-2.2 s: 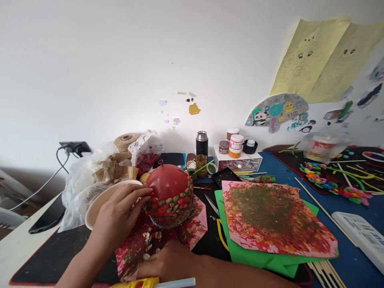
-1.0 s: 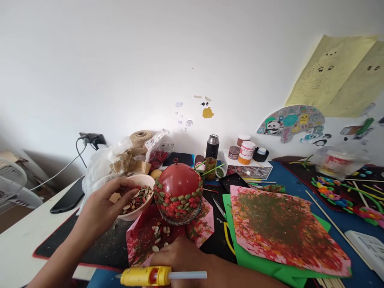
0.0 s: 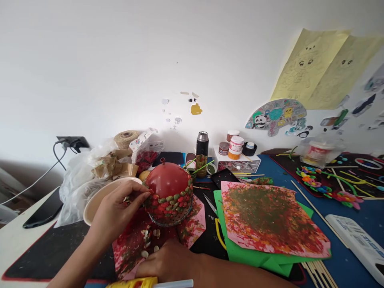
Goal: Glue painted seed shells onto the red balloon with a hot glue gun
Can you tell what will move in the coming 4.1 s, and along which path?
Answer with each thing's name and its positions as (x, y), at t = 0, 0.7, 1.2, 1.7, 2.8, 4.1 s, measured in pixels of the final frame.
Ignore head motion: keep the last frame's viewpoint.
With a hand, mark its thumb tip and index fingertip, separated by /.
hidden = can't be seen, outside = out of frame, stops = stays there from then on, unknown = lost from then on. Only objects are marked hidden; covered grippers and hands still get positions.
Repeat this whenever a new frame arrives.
left hand: (150, 191)/(145, 196) (149, 190)/(143, 194) (151, 187)/(142, 193) (147, 187)/(147, 189) (148, 189)/(150, 191) (147, 189)/(145, 187)
right hand: outside/(128, 284) outside/(120, 284) outside/(136, 287) outside outside outside

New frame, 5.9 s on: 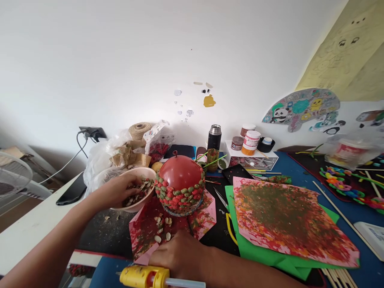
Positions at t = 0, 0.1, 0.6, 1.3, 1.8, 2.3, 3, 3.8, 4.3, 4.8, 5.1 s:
left hand: (142, 188)/(139, 185) (140, 187)/(135, 186) (146, 192)/(146, 184) (146, 195)/(154, 185) (144, 188)/(144, 183) (149, 195)/(155, 184) (140, 186)/(144, 181) (150, 190)/(153, 188) (139, 190)/(141, 184) unknown
right hand: outside/(147, 270) outside/(142, 269) (135, 287)/(143, 267) outside/(151, 271) (137, 285)/(142, 265) (141, 282)/(147, 268) (141, 280)/(150, 270) outside/(149, 270) outside/(150, 271) outside/(150, 272) outside/(149, 270)

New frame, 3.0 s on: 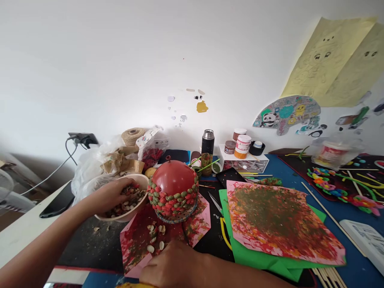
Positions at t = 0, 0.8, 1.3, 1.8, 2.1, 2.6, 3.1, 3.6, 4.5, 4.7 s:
yellow hot glue gun: (136, 286) outside outside outside outside outside outside stops
left hand: (133, 193)/(137, 189) (142, 198)/(146, 195) (131, 198)/(134, 191) unknown

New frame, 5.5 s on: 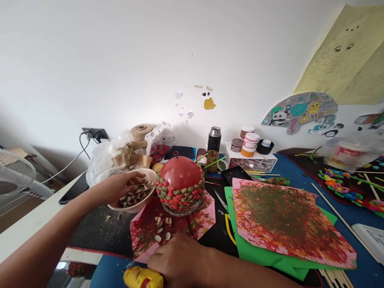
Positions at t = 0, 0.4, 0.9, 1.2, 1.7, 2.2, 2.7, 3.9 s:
yellow hot glue gun: (143, 278) (144, 279) (144, 277) (145, 278) (142, 279) (144, 273) (177, 215) (190, 198)
left hand: (139, 187)/(143, 181) (149, 192)/(156, 184) (142, 188)/(141, 183) (144, 189)/(144, 183) (154, 186)/(153, 180) (141, 181)/(138, 180) (148, 197)/(147, 202) (147, 196)/(146, 190)
right hand: outside/(150, 270) outside/(152, 271) outside/(152, 270) outside/(152, 269) outside/(151, 271) (136, 286)/(144, 267) (161, 225)/(168, 232) (176, 203)/(178, 219)

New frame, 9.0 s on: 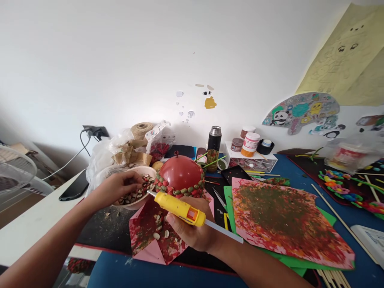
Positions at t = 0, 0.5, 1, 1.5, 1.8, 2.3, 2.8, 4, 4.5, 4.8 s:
yellow hot glue gun: (180, 210) (188, 194) (185, 194) (187, 195) (186, 195) (193, 191) (197, 189) (185, 200) (183, 202) (183, 203)
painted seed shell: hidden (164, 201) (168, 200) (169, 202) (170, 203) (172, 223) hidden (151, 190) stops
left hand: (145, 184)/(139, 186) (164, 201)/(160, 197) (171, 205)/(162, 195) (167, 207)/(163, 196) (170, 205)/(168, 200) (171, 224)/(169, 222) (187, 243)/(187, 242) (146, 190)/(140, 188) (150, 192)/(141, 189) (150, 192)/(143, 190)
right hand: (166, 214)/(174, 225) (174, 198)/(173, 208) (169, 200)/(170, 204) (170, 199)/(167, 201) (170, 200)/(166, 199) (191, 195)/(170, 203) (197, 189)/(177, 205) (178, 203)/(173, 221) (178, 205)/(176, 223) (176, 207)/(181, 226)

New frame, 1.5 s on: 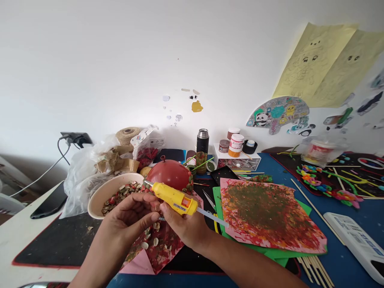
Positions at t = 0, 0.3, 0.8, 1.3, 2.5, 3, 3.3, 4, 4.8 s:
yellow hot glue gun: (175, 199) (174, 200) (180, 195) (184, 192) (171, 205) (170, 207) stops
painted seed shell: (157, 209) (158, 210) (158, 230) hidden (137, 198) (137, 200) stops
left hand: (154, 214)/(151, 203) (157, 211)/(156, 206) (157, 231)/(156, 230) (175, 249)/(176, 248) (131, 199)/(125, 196) (135, 200)/(127, 198) (135, 200)/(128, 198) (134, 202)/(126, 199) (133, 201)/(125, 199)
right hand: (157, 205)/(155, 208) (156, 206)/(154, 206) (176, 199)/(157, 209) (183, 193)/(164, 211) (163, 209)/(161, 228) (162, 211)/(163, 230) (160, 213)/(169, 232) (161, 213)/(163, 230) (160, 217)/(171, 232)

